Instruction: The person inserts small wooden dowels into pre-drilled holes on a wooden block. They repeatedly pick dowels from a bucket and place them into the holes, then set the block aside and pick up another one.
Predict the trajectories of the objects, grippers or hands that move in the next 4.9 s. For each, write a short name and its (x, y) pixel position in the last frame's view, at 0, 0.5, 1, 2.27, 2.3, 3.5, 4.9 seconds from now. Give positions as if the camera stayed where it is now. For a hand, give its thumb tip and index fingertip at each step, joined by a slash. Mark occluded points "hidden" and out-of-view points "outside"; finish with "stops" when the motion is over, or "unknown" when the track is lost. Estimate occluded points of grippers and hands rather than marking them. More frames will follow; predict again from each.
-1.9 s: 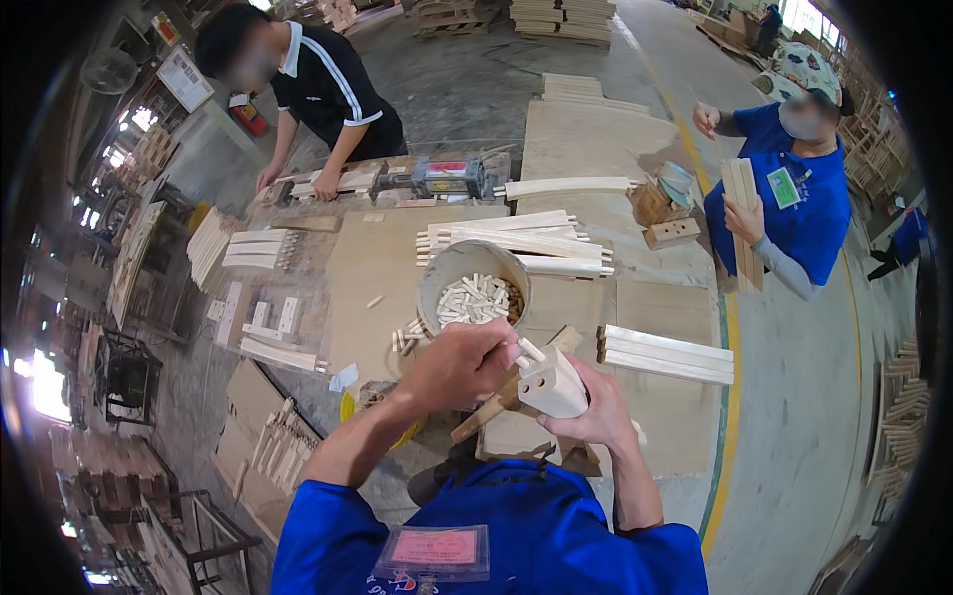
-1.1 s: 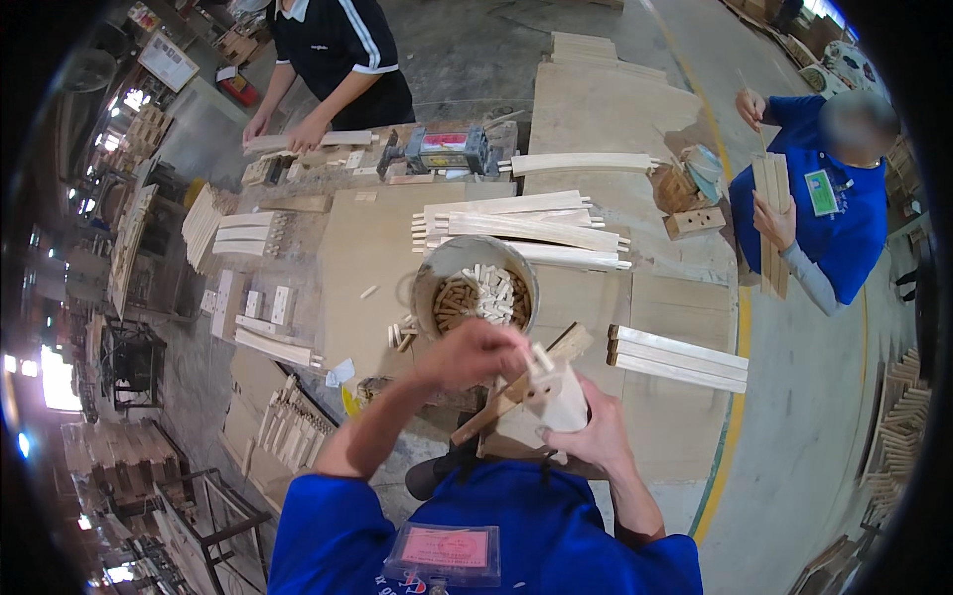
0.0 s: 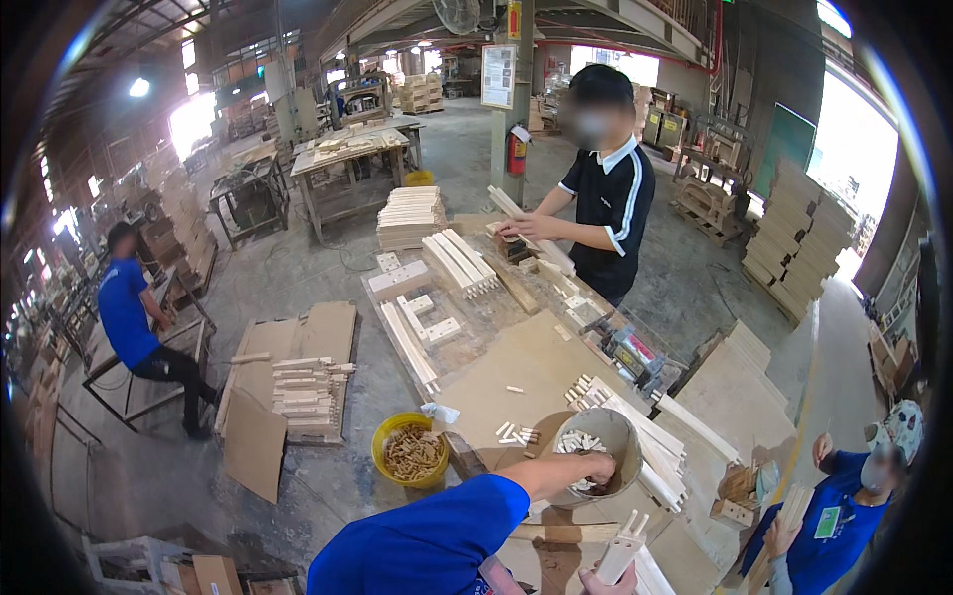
pair of drilled wooden rails: (616, 562) (597, 563) (571, 565) (599, 573) (600, 571) (608, 564) (622, 573)
long wooden striking stick: (563, 531) (563, 531) (563, 531) (563, 531) (563, 531) hidden (594, 382)
small wooden dowel: hidden (619, 510) (591, 540) (615, 526) (616, 525) hidden hidden
small wooden dowel: hidden hidden hidden (598, 473) (599, 469) (625, 521) hidden
left hand: (594, 484)/(594, 482) (613, 506)/(628, 501) (574, 539)/(600, 537) (595, 478)/(602, 476) (595, 474)/(603, 472) (629, 516)/(623, 510) (541, 488)/(553, 469)
right hand: (582, 571)/(617, 551) (577, 581)/(596, 548) (557, 590)/(575, 555) (584, 581)/(604, 557) (585, 580)/(604, 556) (583, 553)/(623, 529) (600, 586)/(627, 551)

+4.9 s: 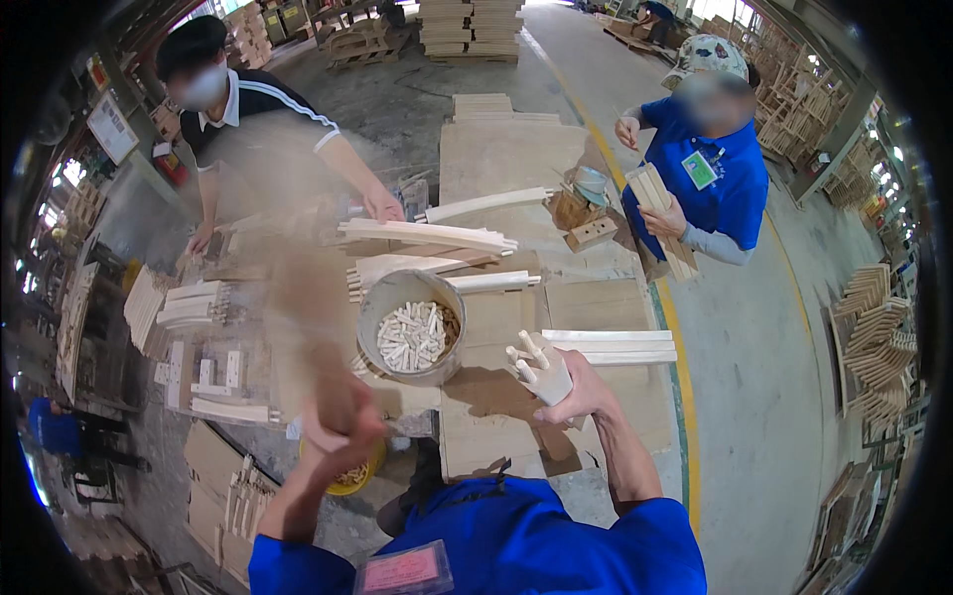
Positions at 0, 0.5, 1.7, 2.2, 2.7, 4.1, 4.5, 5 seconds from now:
pair of drilled wooden rails: (549, 381) (480, 267) (464, 270) stops
pair of drilled wooden rails: (614, 354) (614, 354) (602, 363) (570, 378) (490, 397) (512, 365) (525, 365) (489, 382)
long wooden striking stick: (310, 305) (415, 390) (446, 410) stops
small wooden dowel: hidden hidden hidden hidden (460, 367) (519, 346) (526, 342) (473, 348)
left hand: (381, 425)/(373, 399) (407, 446)/(395, 427) (405, 328)/(408, 327) (404, 326)/(409, 322) (460, 366)/(455, 357) (429, 303)/(425, 304) (429, 324)/(429, 319) (393, 319)/(407, 316)
right hand: (541, 419)/(524, 370) (487, 298)/(474, 255) (576, 378)/(571, 355) (556, 407)/(566, 359) (471, 421)/(471, 371) (496, 402)/(501, 350) (506, 398)/(511, 354) (478, 410)/(480, 366)

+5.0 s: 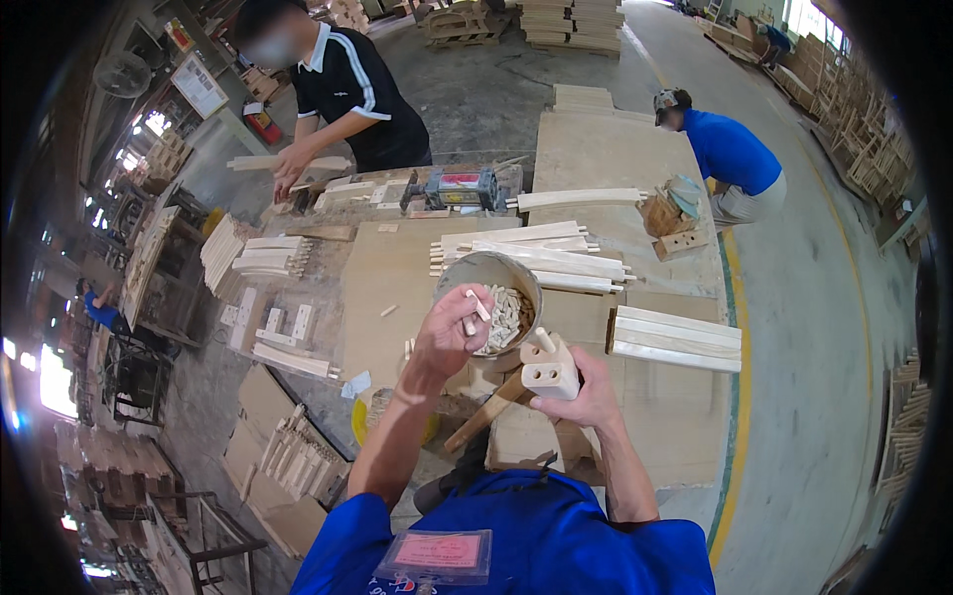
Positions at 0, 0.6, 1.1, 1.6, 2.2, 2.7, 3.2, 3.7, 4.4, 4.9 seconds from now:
pair of drilled wooden rails: (552, 378) (550, 396) (575, 369) (545, 390) (532, 407) (520, 410) (525, 423) (582, 379) (561, 383) (567, 372)
small wooden dowel: (545, 341) (535, 361) (572, 319) (526, 336) (500, 372) (523, 356) (545, 341) (566, 326) (553, 322) (566, 318)
small wooden dowel: (478, 305) (512, 364) (557, 323) (515, 343) hidden hidden hidden (553, 329) (539, 327) (551, 322)
small wooden dowel: (469, 324) (457, 349) (447, 369) (429, 391) (499, 401) (494, 401) (504, 410) (573, 347) (558, 348) (566, 346)
left hand: (470, 297)/(485, 296) (522, 378)/(527, 362) (443, 340)/(460, 346) (434, 397)/(423, 375) (480, 406)/(494, 390) (483, 402)/(489, 385) (492, 412)/(501, 398) (507, 319)/(508, 318) (533, 347)/(532, 345) (518, 369)/(513, 360)
right hand: (536, 403)/(548, 359) (539, 432)/(551, 391) (552, 396)/(567, 353) (537, 419)/(528, 372) (526, 443)/(528, 400) (520, 447)/(519, 410) (524, 454)/(518, 422) (561, 403)/(567, 362) (532, 401)/(550, 357) (540, 397)/(564, 355)

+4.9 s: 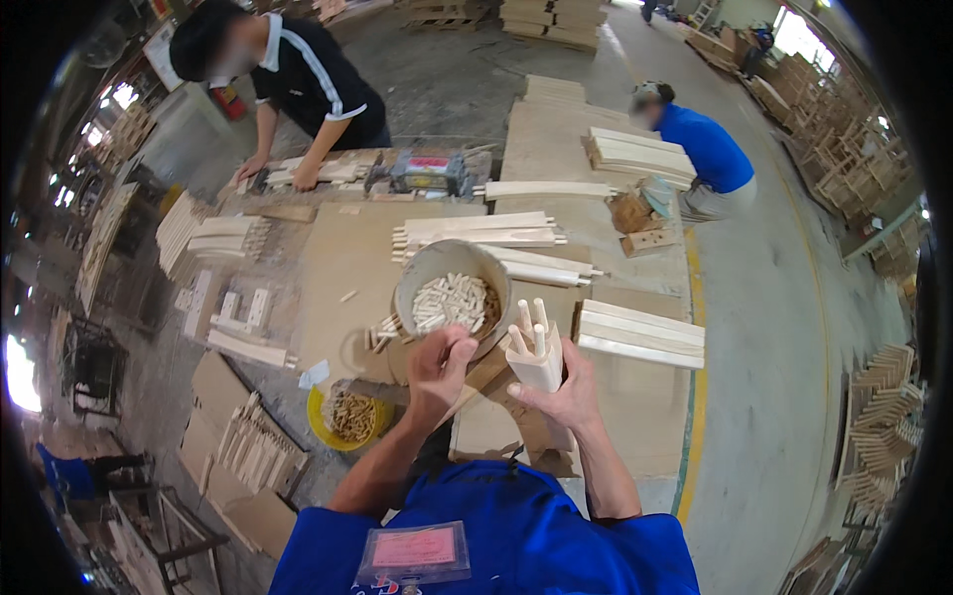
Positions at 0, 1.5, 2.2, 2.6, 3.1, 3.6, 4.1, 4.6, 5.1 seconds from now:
pair of drilled wooden rails: (539, 366) (579, 365) (554, 372) (568, 350) (546, 377) (536, 398) (524, 413) (531, 388) (557, 392)
long wooden striking stick: (476, 381) (520, 331) (497, 364) (487, 379) stops
small wooden dowel: hidden hidden hidden hidden hidden (496, 334) (499, 379) (509, 345) (551, 343)
left hand: (487, 361)/(482, 352) (448, 386)/(442, 348) (555, 398)/(559, 336) (583, 371)/(571, 331) (458, 295)/(461, 290) (485, 331)/(493, 327) (486, 380)/(492, 378) (470, 305)/(478, 303) (459, 301)/(470, 296)
right hand: (512, 391)/(535, 348) (560, 387)/(589, 340) (616, 386)/(582, 378) (546, 388)/(591, 342) (543, 414)/(564, 359) (534, 439)/(539, 375) (526, 452)/(522, 388) (530, 431)/(535, 370) (550, 438)/(555, 373)

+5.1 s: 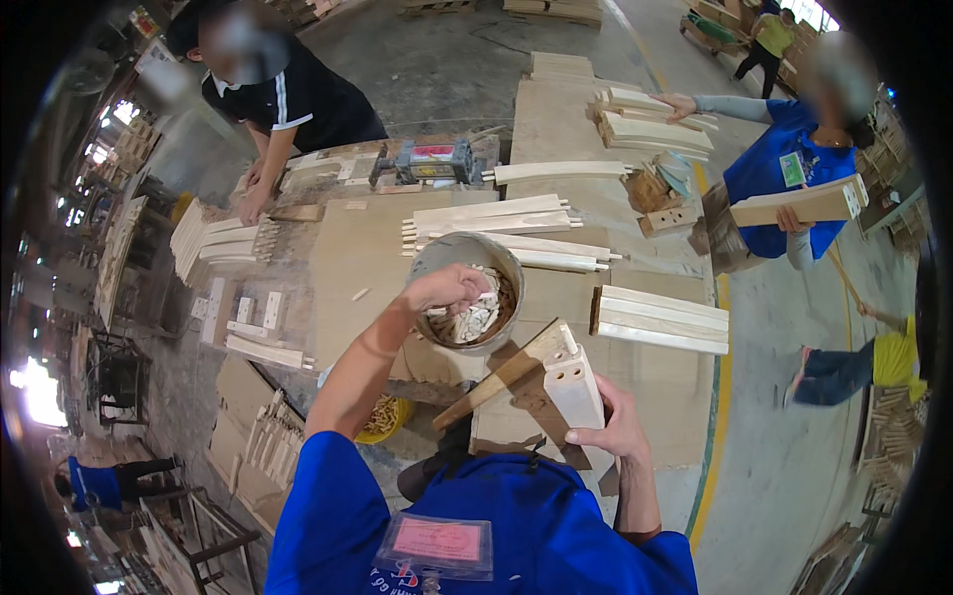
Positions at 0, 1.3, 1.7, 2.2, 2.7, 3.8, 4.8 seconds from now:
pair of drilled wooden rails: (575, 391) (549, 401) (541, 389) (591, 378) (562, 385) (533, 353) (584, 369)
small wooden dowel: (567, 339) (529, 357) (523, 344) (590, 323) (556, 321) hidden (582, 316)
small wooden dowel: (479, 299) (501, 358) (503, 342) (573, 326) (537, 326) hidden (569, 317)
small wooden dowel: hidden hidden hidden (493, 314) (517, 349) (497, 315) (561, 333)
left hand: (473, 294)/(485, 287) (508, 361)/(513, 353) (509, 351)/(514, 340) (499, 304)/(501, 302) (503, 336)/(508, 336) (481, 318)/(487, 320) (455, 304)/(465, 303)
right hand: (566, 440)/(573, 370) (552, 449)/(545, 378) (540, 432)/(547, 365) (579, 426)/(589, 360) (550, 430)/(554, 356) (522, 388)/(554, 325) (566, 405)/(591, 351)

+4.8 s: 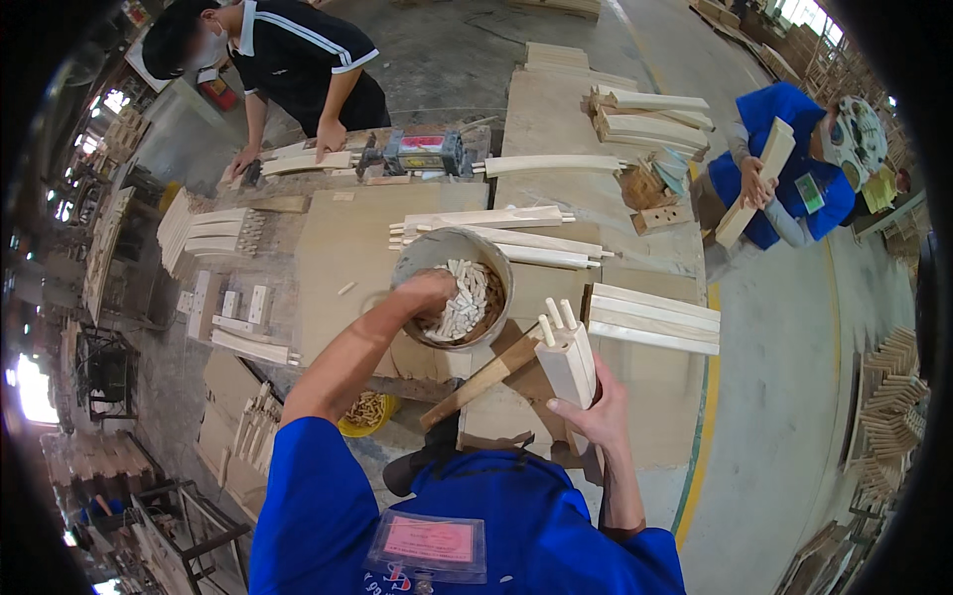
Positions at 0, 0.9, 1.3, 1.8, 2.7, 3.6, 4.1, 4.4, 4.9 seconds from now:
pair of drilled wooden rails: (570, 367) (526, 412) (518, 402) (581, 422) (604, 416) (450, 190) (495, 214) stops
pair of drilled wooden rails: (654, 330) (654, 330) (654, 330) (654, 330) (654, 330) (654, 330) (654, 330) (648, 328) (618, 356)
long wooden striking stick: (487, 376) (487, 376) (487, 376) (500, 363) (467, 369) (489, 392) (485, 366) (472, 377) (472, 377)
small wooden dowel: hidden (486, 404) (482, 396) (555, 396) hidden hidden hidden hidden hidden
left hand: (437, 299)/(448, 297) (470, 394)/(485, 385) (460, 389)/(469, 383) (478, 385)/(472, 371) (426, 424)/(417, 410) (461, 430)/(446, 418) (465, 402)/(452, 378) (449, 358)/(446, 340) (458, 324)/(462, 314)
right hand: (551, 405)/(576, 349) (531, 453)/(520, 383) (525, 447)/(518, 381) (584, 442)/(558, 405) (585, 443)/(577, 390) (446, 217)/(468, 191) (578, 265)/(575, 246) (620, 342)/(617, 312) (599, 371)/(604, 339)

